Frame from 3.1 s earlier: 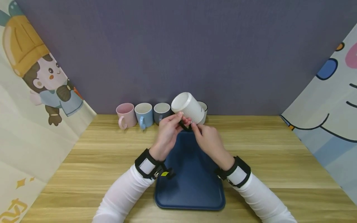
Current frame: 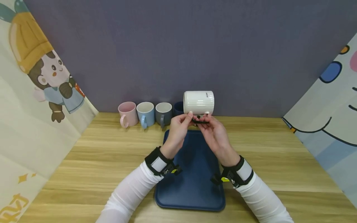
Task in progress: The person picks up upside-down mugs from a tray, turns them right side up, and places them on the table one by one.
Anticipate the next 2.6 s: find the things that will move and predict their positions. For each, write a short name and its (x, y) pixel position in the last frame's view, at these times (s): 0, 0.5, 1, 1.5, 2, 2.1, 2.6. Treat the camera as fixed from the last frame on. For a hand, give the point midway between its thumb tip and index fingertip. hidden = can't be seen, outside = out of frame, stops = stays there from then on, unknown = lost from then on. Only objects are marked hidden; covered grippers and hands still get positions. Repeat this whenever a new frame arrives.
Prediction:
white ribbed mug with black handle: (199, 103) (199, 101) (205, 98) (211, 100) (217, 102) (218, 103) (220, 106)
left hand: (196, 115) (196, 114) (196, 116) (191, 121) (183, 123) (181, 123) (175, 126)
right hand: (209, 116) (212, 114) (217, 111) (219, 111) (224, 113) (224, 113) (226, 114)

